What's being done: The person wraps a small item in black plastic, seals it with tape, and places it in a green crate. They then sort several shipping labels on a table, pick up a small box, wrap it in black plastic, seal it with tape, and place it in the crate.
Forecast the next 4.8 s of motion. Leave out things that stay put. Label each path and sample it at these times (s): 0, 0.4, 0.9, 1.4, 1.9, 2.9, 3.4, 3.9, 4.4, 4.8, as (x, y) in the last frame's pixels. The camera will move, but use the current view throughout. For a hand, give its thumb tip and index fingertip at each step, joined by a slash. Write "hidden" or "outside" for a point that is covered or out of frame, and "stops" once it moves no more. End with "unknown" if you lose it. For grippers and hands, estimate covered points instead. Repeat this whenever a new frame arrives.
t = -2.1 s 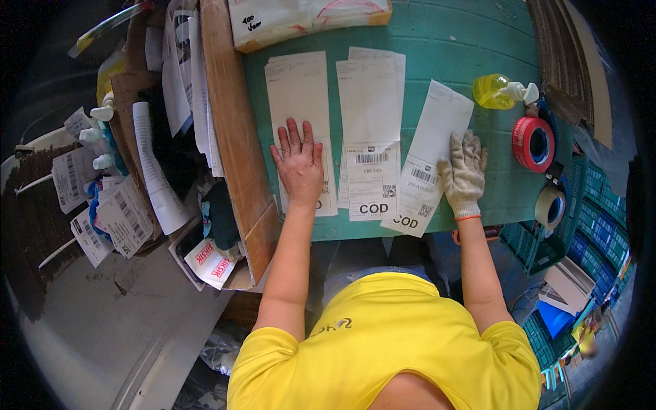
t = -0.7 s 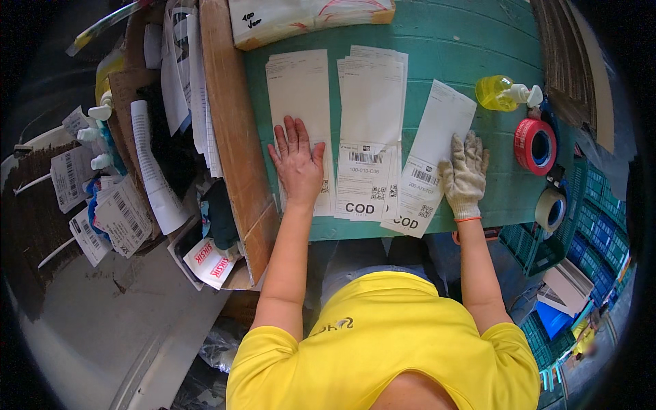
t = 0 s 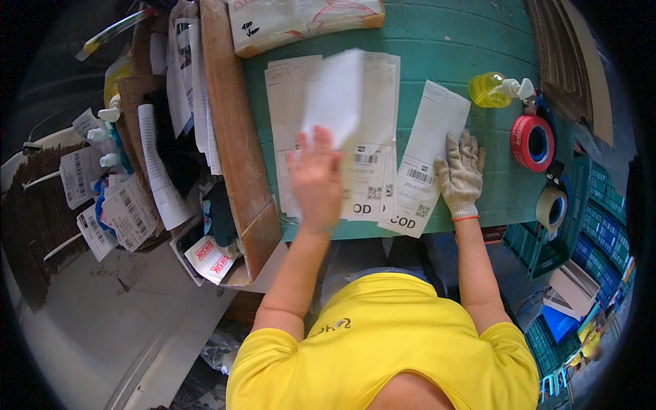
white shipping label: (330, 133) (366, 146) (366, 146) (366, 146) (376, 137) (396, 187) stops
white COD shipping label: (285, 128) (285, 128) (298, 134) (310, 131) (334, 137) (358, 143) hidden hidden hidden hidden
white COD shipping label: hidden hidden hidden hidden (291, 130) (291, 130) (353, 143) (362, 146) (362, 146) hidden
white shipping label: hidden hidden hidden hidden hidden hidden (299, 132) (299, 132) (290, 134) (364, 140)
left hand: (338, 154)/(326, 131) (349, 151)/(323, 124) (314, 147)/(299, 125) (328, 146)/(309, 120) (350, 153)/(334, 125) (309, 146)/(296, 129) (351, 161)/(342, 137) (320, 153)/(297, 127) (297, 153)/(280, 131) (375, 161)/(358, 134)

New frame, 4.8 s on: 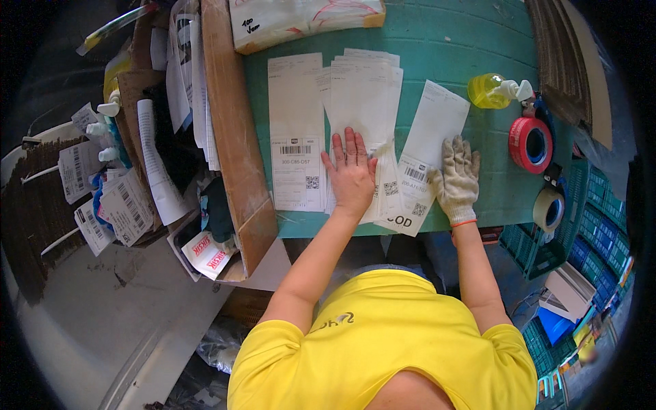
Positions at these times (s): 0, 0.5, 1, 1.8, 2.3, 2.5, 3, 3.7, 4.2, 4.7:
white shipping label: (296, 133) (296, 133) (293, 130) (275, 117) (455, 190) (471, 183) (482, 169) (482, 166) (482, 166) hidden
white COD shipping label: hidden hidden hidden (299, 132) (299, 132) (299, 132) (299, 132) (299, 132) (307, 122) (473, 183)
left hand: (373, 159)/(356, 132) (314, 147)/(279, 129) (305, 144)/(272, 128) (277, 137)/(262, 121) (433, 203)/(436, 169) (433, 189)/(430, 154) unknown
right hand: (433, 168)/(448, 140) (432, 169)/(448, 140) (432, 169)/(448, 140) (440, 171)/(458, 141) (462, 191)/(467, 174) (479, 187)/(493, 171) (471, 186)/(496, 165) (443, 181)/(467, 153) (451, 194)/(475, 168) (478, 187)/(499, 165)

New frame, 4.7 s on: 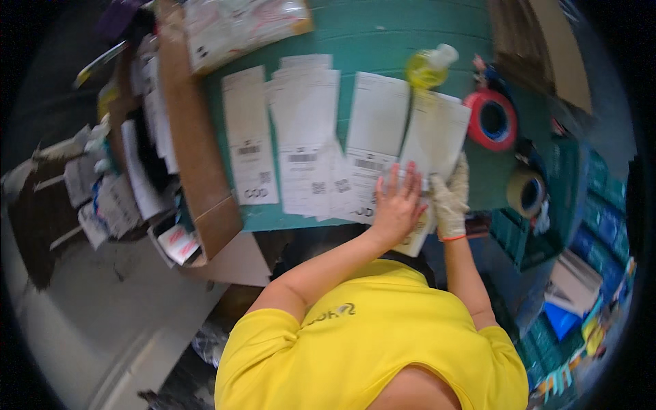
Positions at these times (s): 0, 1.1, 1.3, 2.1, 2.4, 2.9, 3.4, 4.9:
white COD shipping label: (373, 147) (373, 147) (373, 147) (373, 147) (373, 147) (373, 147) (373, 147) (402, 170)
white COD shipping label: (249, 136) (249, 136) (243, 138) (404, 242) (449, 224) (440, 177) (434, 172) (438, 131)
left hand: (419, 204)/(420, 175) (259, 146)/(247, 135) (251, 139)/(240, 127) (358, 205)/(354, 172) (410, 213)/(409, 181) (392, 233)/(398, 191) (365, 212)/(370, 183) (265, 148)/(234, 141)
right hand: (434, 172)/(459, 148) (405, 171)/(420, 150) (401, 168)/(427, 147) (405, 207)/(420, 168) (447, 199)/(457, 167) (442, 177)/(458, 154) (434, 214)/(427, 210) (417, 174)/(429, 143)

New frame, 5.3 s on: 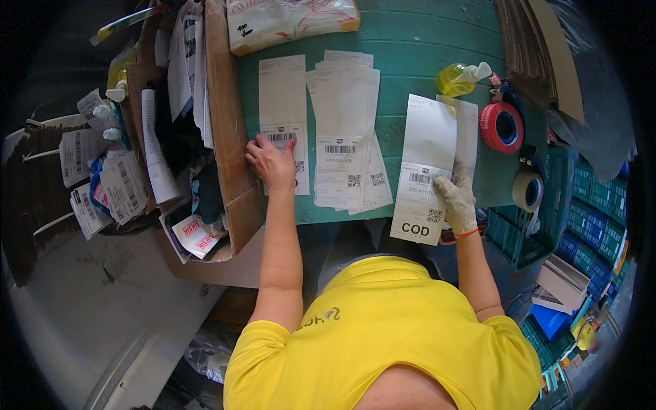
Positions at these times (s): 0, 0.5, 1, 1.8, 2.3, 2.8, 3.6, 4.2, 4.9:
white COD shipping label: (424, 168) (434, 180) (447, 188) (407, 143) (413, 134) stops
white COD shipping label: (283, 125) (281, 125) (283, 124) (283, 124) (338, 147) (474, 202) (533, 265) (563, 245) (559, 269)
left hand: (290, 142)/(256, 136) (284, 142)/(256, 139) (267, 138)/(244, 124) (264, 143)/(255, 129) (304, 153)/(295, 126) (415, 162)/(408, 132) (541, 226)/(542, 218) (544, 227)/(543, 219) (553, 170)/(554, 164)
right hand: (438, 176)/(446, 154) (443, 188)/(450, 166) (452, 194)/(457, 168) (424, 156)/(443, 131) (380, 159)/(384, 131) (460, 196)/(476, 170) (559, 271)/(564, 262) (550, 252)/(552, 247) (544, 282)/(550, 279)

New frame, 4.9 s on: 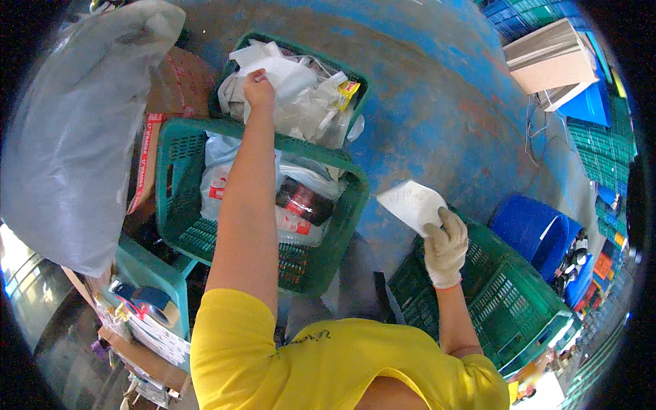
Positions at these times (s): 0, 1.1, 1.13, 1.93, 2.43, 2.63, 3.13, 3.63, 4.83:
white COD shipping label: (414, 206) (308, 206) (308, 206) (302, 196) (293, 250) (264, 311) (197, 379) hidden hidden
small black plastic-wrapped parcel: (304, 201) (304, 201) (304, 201) (296, 193) (287, 256) (260, 319) (196, 387) hidden hidden
left hand: (267, 76)/(261, 67) (300, 220)/(283, 217) (300, 220)/(283, 216) (294, 207)/(300, 197) (267, 256)/(268, 238) (245, 322)/(244, 299) (203, 387)/(199, 370) (197, 372)/(196, 368) (174, 342)/(165, 344)
right hand: (428, 234)/(430, 224) (319, 189)/(316, 162) (319, 189)/(316, 161) (296, 196)/(307, 180) (285, 255)/(286, 224) (254, 301)/(256, 287) (207, 394)/(196, 379) (88, 339)/(82, 334) (167, 353)/(165, 346)

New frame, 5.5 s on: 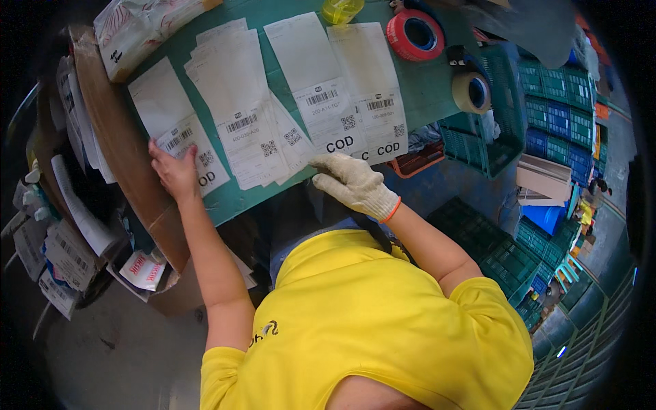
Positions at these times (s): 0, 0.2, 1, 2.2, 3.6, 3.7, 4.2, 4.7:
white COD shipping label: (373, 93) (373, 93) (373, 93) (373, 93) (378, 91) (383, 88) (385, 69) (381, 65)
white COD shipping label: (177, 128) (178, 142) (277, 192) (403, 126) (410, 143) (419, 144) (413, 148) (410, 145)
left hand: (192, 145)/(160, 140) (191, 151)/(156, 143) (249, 217)/(207, 214) (319, 93)/(298, 76) (404, 198)/(408, 175) (398, 199)/(397, 170) (348, 114)/(313, 98) (310, 81)/(266, 80)
right hand: (319, 181)/(315, 162) (323, 187)/(316, 165) (309, 206)/(284, 178) (415, 138)/(408, 126) (416, 129)/(406, 120) (423, 132)/(413, 122) (416, 136)/(408, 121) (418, 130)/(409, 116)

